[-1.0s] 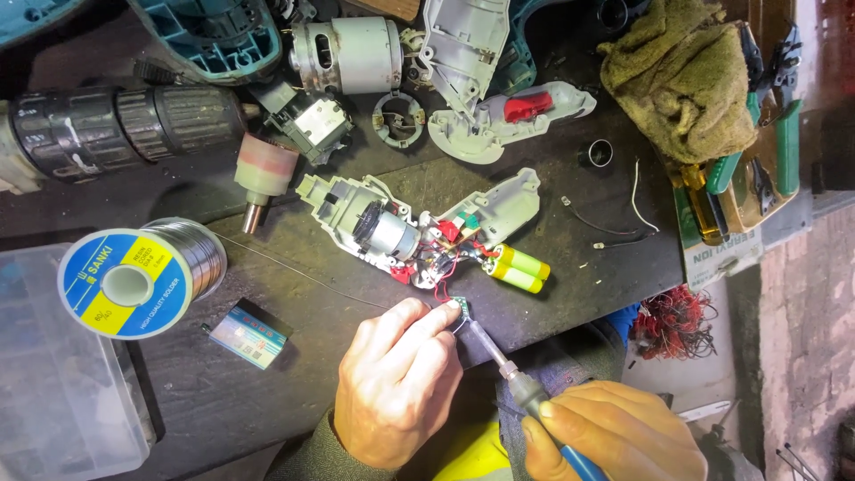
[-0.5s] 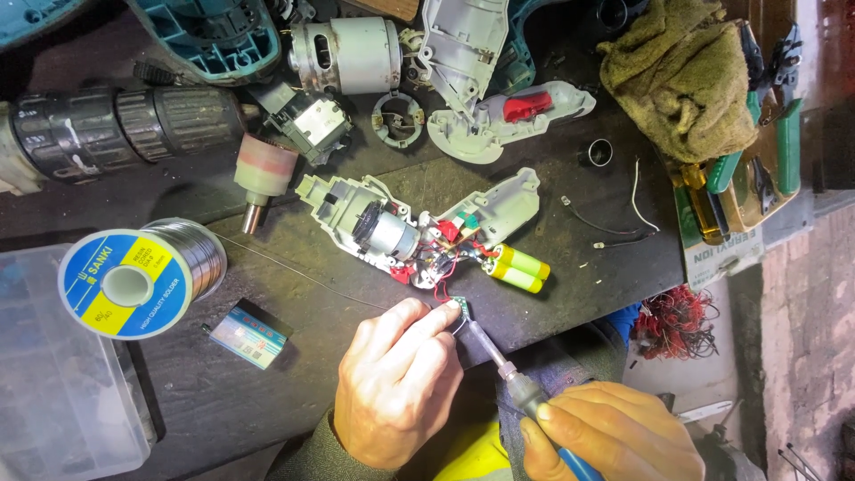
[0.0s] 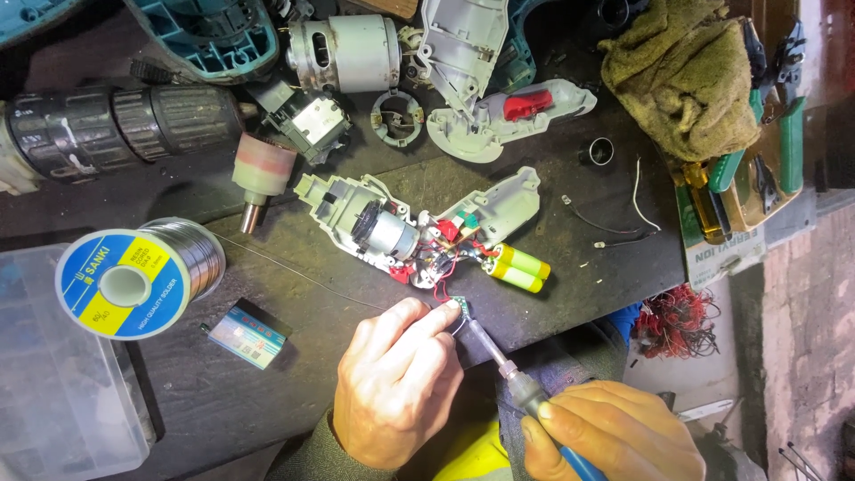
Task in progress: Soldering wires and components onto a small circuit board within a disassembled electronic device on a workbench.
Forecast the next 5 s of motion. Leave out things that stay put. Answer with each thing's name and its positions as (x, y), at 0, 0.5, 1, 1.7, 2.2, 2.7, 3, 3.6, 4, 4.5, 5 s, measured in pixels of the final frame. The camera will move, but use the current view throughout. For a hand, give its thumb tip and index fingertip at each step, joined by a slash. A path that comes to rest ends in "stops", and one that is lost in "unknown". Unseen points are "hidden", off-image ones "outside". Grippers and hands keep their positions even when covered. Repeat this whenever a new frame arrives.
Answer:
soldering iron with blue handle: (526, 390) (538, 397) (537, 396) (531, 390) (530, 388) (544, 405) (539, 396) (529, 388) (531, 396) (581, 406) (611, 352)
left hand: (453, 344)/(444, 350) (454, 344)/(443, 351) (456, 346)/(447, 347) (456, 341)/(449, 343) (456, 343)/(448, 346) (456, 341)/(449, 346) (455, 341)/(448, 345) (455, 341)/(445, 349) (456, 341)/(445, 349) (455, 353)/(443, 357) (445, 360)/(442, 361)
right hand: (529, 407)/(546, 409) (552, 414)/(563, 417) (549, 412)/(562, 416) (538, 409)/(554, 410) (539, 408)/(554, 408) (557, 417)/(566, 437) (552, 411)/(562, 415) (541, 405)/(549, 408) (538, 415)/(555, 416) (600, 435)/(591, 433) (631, 356)/(624, 347)

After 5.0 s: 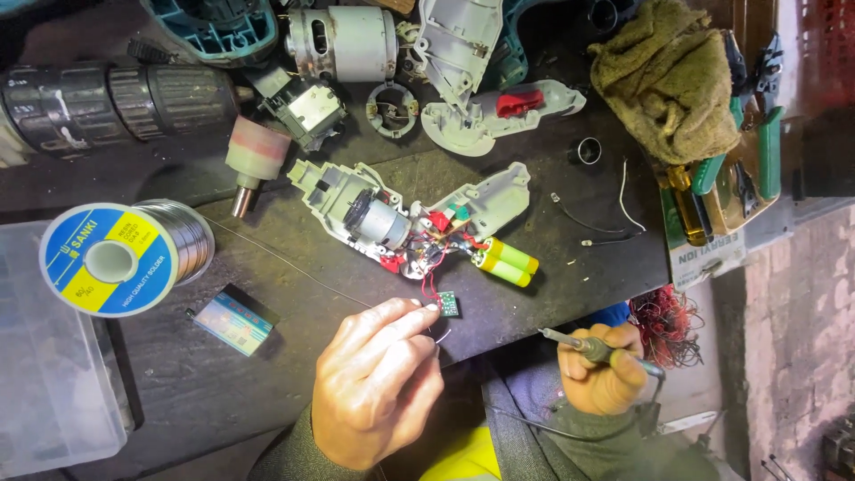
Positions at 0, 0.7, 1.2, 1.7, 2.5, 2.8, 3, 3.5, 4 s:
soldering iron with blue handle: (596, 350) (624, 404) (620, 401) (573, 418) (565, 372) (544, 310) (531, 285) outside outside
small green circuit board: (448, 305) (445, 309) (432, 313) (397, 318) (397, 316) (392, 310) (391, 296) (387, 283) (388, 288)
left hand: (433, 349)/(430, 350) (437, 361)/(412, 345) (448, 313)/(414, 313) (392, 336)/(379, 309) (402, 324)/(386, 294) (385, 328)/(379, 292) (416, 340)/(383, 285) (396, 295)/(363, 270) (412, 302)/(368, 265)
right hand: (616, 355)/(609, 345) (656, 426)/(653, 409) (654, 428)/(656, 410) (594, 442)/(611, 424) (607, 395)/(613, 362) (594, 326)/(595, 291) (582, 292)/(577, 256) outside outside

